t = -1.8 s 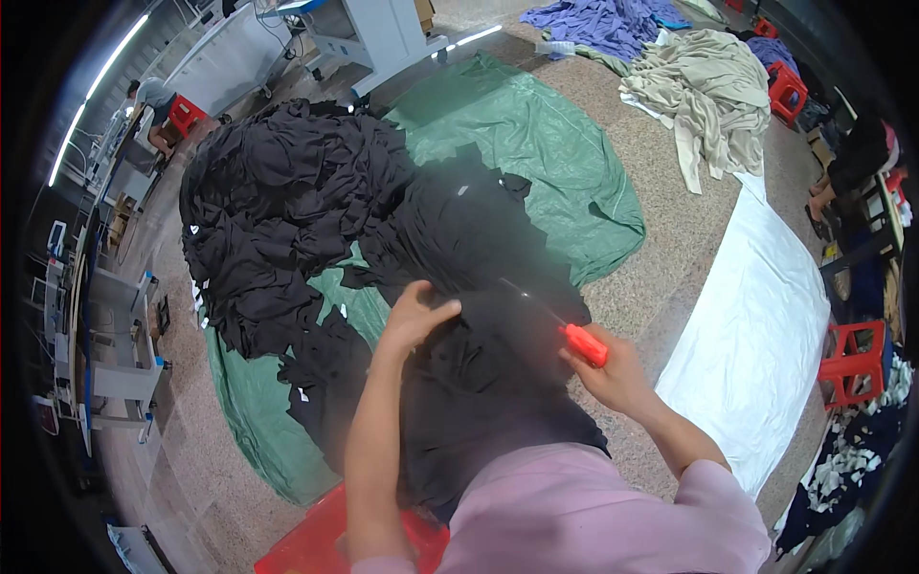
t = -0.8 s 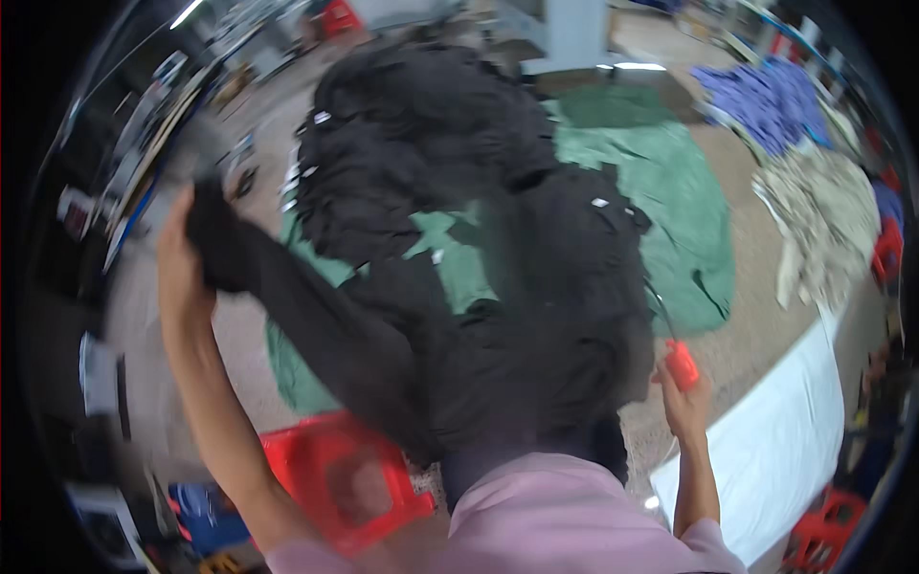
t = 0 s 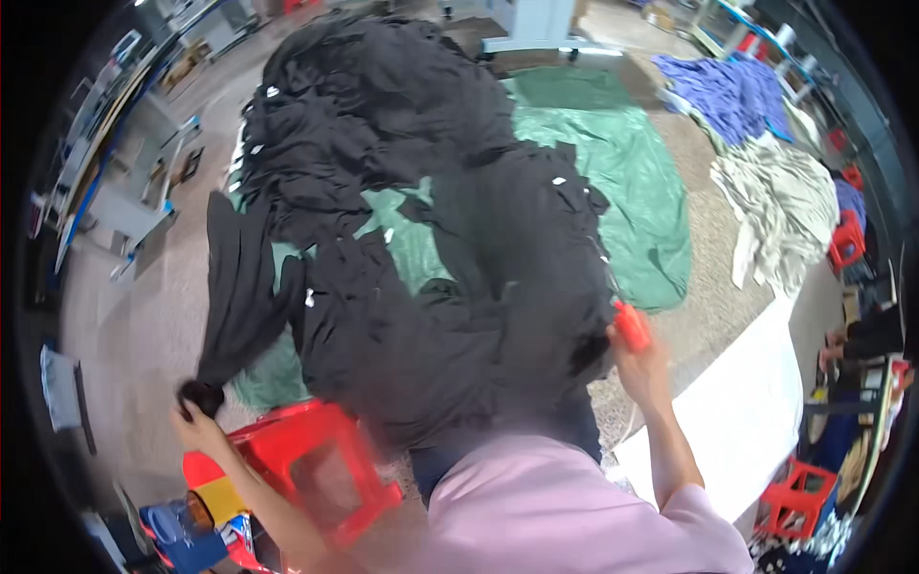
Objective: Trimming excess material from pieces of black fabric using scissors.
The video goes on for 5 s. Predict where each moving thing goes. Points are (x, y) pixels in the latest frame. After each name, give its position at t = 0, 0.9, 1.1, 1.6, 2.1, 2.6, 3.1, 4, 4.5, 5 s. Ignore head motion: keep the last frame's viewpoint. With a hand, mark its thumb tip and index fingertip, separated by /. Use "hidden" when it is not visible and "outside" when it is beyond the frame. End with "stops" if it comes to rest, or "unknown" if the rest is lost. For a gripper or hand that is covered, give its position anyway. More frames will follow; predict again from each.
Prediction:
red-handled thread scissors: (626, 317) (566, 421) (560, 416) (594, 395) (598, 399) (588, 396) (598, 388) (566, 438) (598, 423) (591, 446)
black garment: (240, 301) (343, 300) stops
black garment: (481, 366) (497, 356) (493, 354) (502, 352) (507, 352) (506, 354) (490, 336) (502, 348) stops
left hand: (188, 393)/(176, 391) (492, 373)/(492, 360) (491, 373)/(490, 360) (500, 355)/(498, 346) (526, 355)/(530, 340) (523, 351)/(519, 341) (445, 268)/(438, 262) (477, 368)/(474, 367) (504, 389)/(509, 375) (514, 372)/(507, 379)
right hand: (610, 328)/(620, 321) (570, 438)/(588, 425) (564, 434)/(586, 423) (586, 412)/(601, 407) (594, 413)/(609, 410) (585, 414)/(607, 415) (589, 400)/(598, 377) (573, 453)/(585, 440) (588, 437)/(598, 425) (591, 459)/(603, 451)

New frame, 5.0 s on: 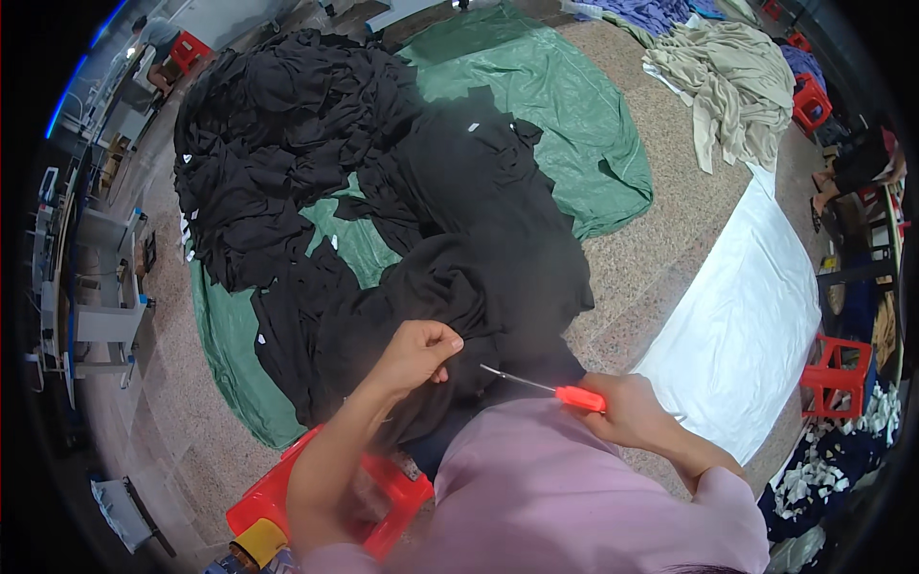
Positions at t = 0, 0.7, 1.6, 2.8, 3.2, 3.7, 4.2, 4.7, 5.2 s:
red-handled thread scissors: (569, 395) (611, 325) (533, 318) (542, 304) (560, 294) (580, 305) (561, 321) (637, 287) (725, 274)
black garment: (445, 323) (428, 319) (400, 349) (178, 335) (286, 328) stops
black garment: hidden hidden hidden (449, 331) (449, 331) (454, 335) (460, 335) (471, 348) (443, 400)
left hand: (461, 342)/(459, 352) (521, 365)/(537, 337) (404, 295)/(364, 275) (156, 417)/(158, 422) (359, 345)/(353, 335) (480, 409)/(479, 403) (448, 415)/(415, 381) (357, 444)/(348, 434) outside
right hand: (572, 409)/(585, 396) (592, 337)/(602, 326) (527, 332)/(542, 323) (535, 321)/(553, 315) (549, 309)/(561, 303) (570, 317)/(580, 306) (571, 331)/(565, 308) (630, 315)/(618, 288) (687, 316)/(671, 280)

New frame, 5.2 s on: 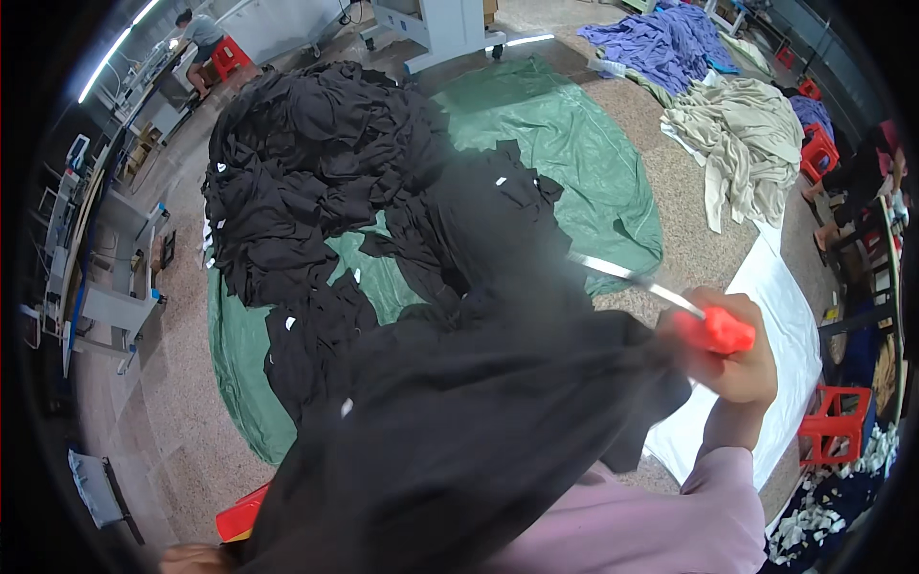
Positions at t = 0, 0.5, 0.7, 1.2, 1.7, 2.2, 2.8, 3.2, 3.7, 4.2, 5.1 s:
red-handled thread scissors: (715, 324) (606, 294) (553, 262) (537, 356) (490, 232) (543, 400) (531, 408) (545, 398) (554, 384) (551, 377) (546, 364)
black garment: (459, 430) (334, 442) (427, 376) (452, 370) (461, 359) (463, 367) (455, 371) (455, 368) (459, 365) (455, 364) (452, 357)
left hand: outside/(223, 573) (65, 424)/(66, 389) (312, 359)/(300, 332) (468, 442)/(444, 429) (477, 368)/(473, 367) (450, 373)/(452, 370) (440, 375)/(439, 372) (455, 378)/(459, 374) (478, 343)/(473, 332) (472, 348)/(469, 340) (479, 396)/(475, 378)
right hand: (682, 361)/(669, 330) (598, 343)/(570, 309) (563, 288)/(559, 268) (552, 360)/(538, 334) (514, 246)/(507, 225) (536, 416)/(552, 396) (529, 422)/(547, 408) (534, 413)/(555, 401) (546, 397)/(565, 386) unknown

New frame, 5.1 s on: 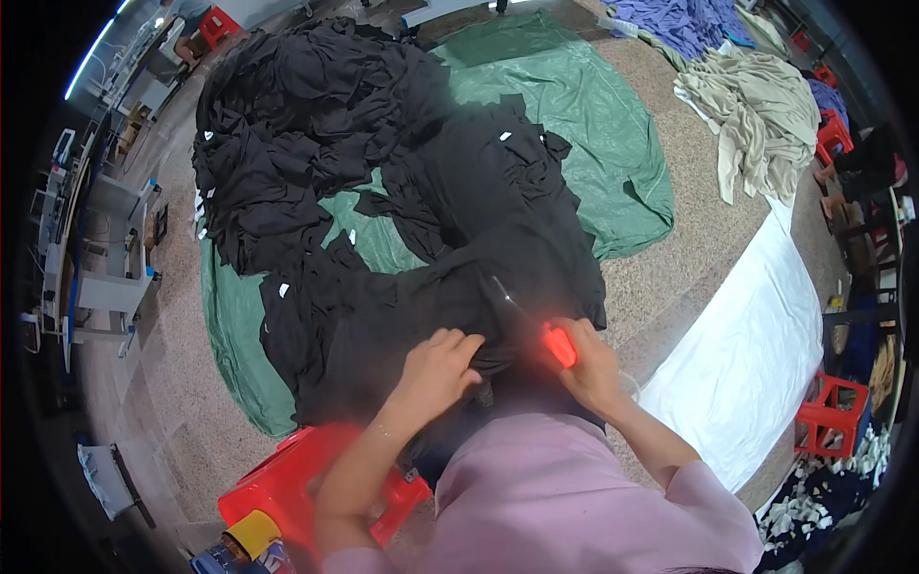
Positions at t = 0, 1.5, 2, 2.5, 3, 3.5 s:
red-handled thread scissors: (553, 337) (548, 387) (616, 338) (584, 324) (586, 323) (607, 313)
black garment: (452, 323) (458, 329) (477, 316) (475, 292) (278, 325) (145, 323)
left hand: (481, 370)/(477, 351) (454, 338)/(454, 345) (498, 272)/(490, 258) (412, 272)/(404, 244) (81, 274)/(83, 265) (90, 409)/(86, 408)
right hand: (544, 357)/(557, 322) (553, 404)/(567, 389) (598, 347)/(611, 339) (577, 335)/(589, 329) (574, 335)/(583, 321) (590, 324)/(597, 315)

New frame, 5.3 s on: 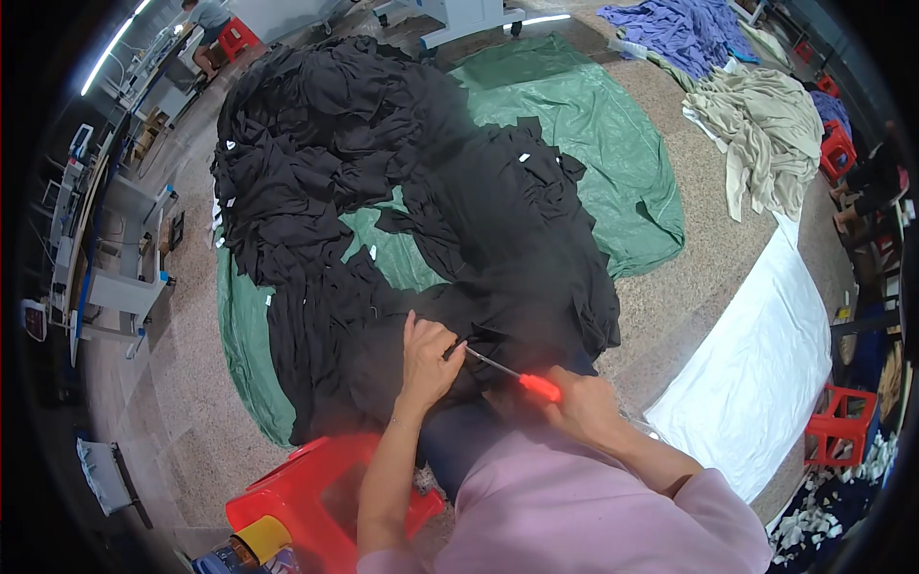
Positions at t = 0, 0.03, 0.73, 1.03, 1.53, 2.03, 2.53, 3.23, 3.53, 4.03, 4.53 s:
red-handled thread scissors: (530, 382) (530, 382) (556, 384) (577, 382) (563, 385) (573, 374) (546, 376) (521, 395) (538, 402) (612, 346) (557, 316)
black garment: (481, 337) (481, 337) (488, 334) (492, 338) (493, 338) (491, 335) (463, 341) (452, 346) (457, 340) (476, 342) (320, 349)
left hand: (463, 345)/(452, 346) (463, 345)/(453, 346) (480, 342)/(468, 310) (492, 337)/(493, 328) (479, 333)/(480, 331) (484, 333)/(480, 334) (450, 372)/(461, 357) (429, 346)/(432, 340) (444, 369)/(441, 349) (500, 330)/(477, 298) (189, 367)/(178, 334)
right hand: (541, 400)/(551, 384) (541, 399)/(551, 384) (552, 399)/(568, 390) (570, 396)/(587, 389) (566, 400)/(589, 391) (571, 388)/(589, 380) (537, 396)/(545, 369) (537, 409)/(547, 396) (550, 417)/(562, 404) (592, 358)/(603, 352) (562, 330)/(573, 320)

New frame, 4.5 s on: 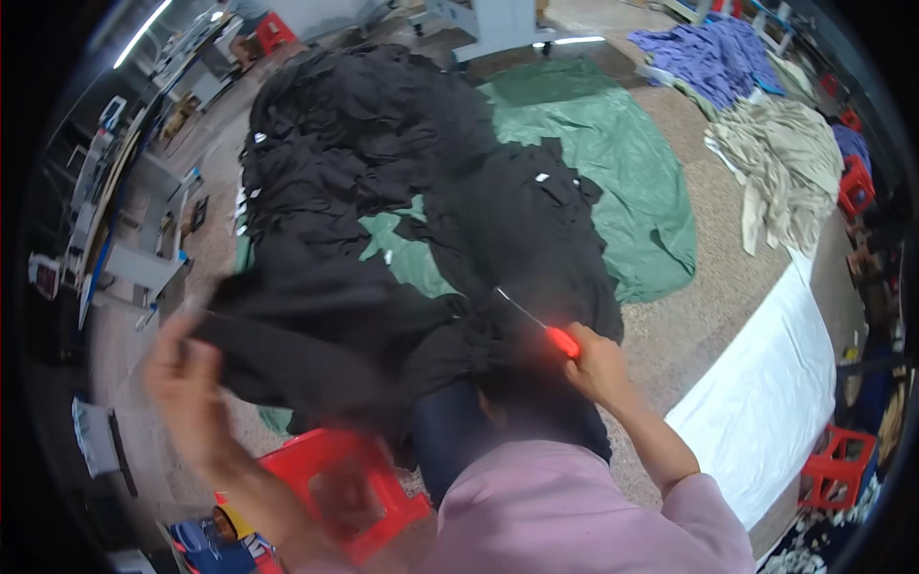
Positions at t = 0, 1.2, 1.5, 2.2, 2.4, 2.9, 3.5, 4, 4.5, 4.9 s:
red-handled thread scissors: (556, 336) (598, 305) (580, 265) (575, 350) (555, 379) (543, 377) (539, 378) (590, 376) (584, 387) (579, 384)
black garment: hidden (524, 313) (524, 313) (531, 331) (532, 340) (529, 342) (526, 344) (539, 340) (547, 335) (548, 337)
left hand: (200, 342)/(193, 311) (311, 437)/(311, 433) (414, 362)/(391, 333) (481, 340)/(476, 331) (478, 344)/(475, 334) (479, 353)/(473, 346) (480, 353)/(473, 343) (514, 340)/(514, 323) (519, 343)/(523, 331) (519, 341)/(521, 330)
right hand: (559, 349)/(571, 341) (588, 318)/(592, 300) (566, 281)/(577, 250) (566, 362)/(573, 332) (551, 393)/(564, 376) (549, 392)/(569, 379) (547, 397)/(569, 384) (586, 391)/(606, 388) (582, 403)/(604, 400) (580, 401)/(603, 398)

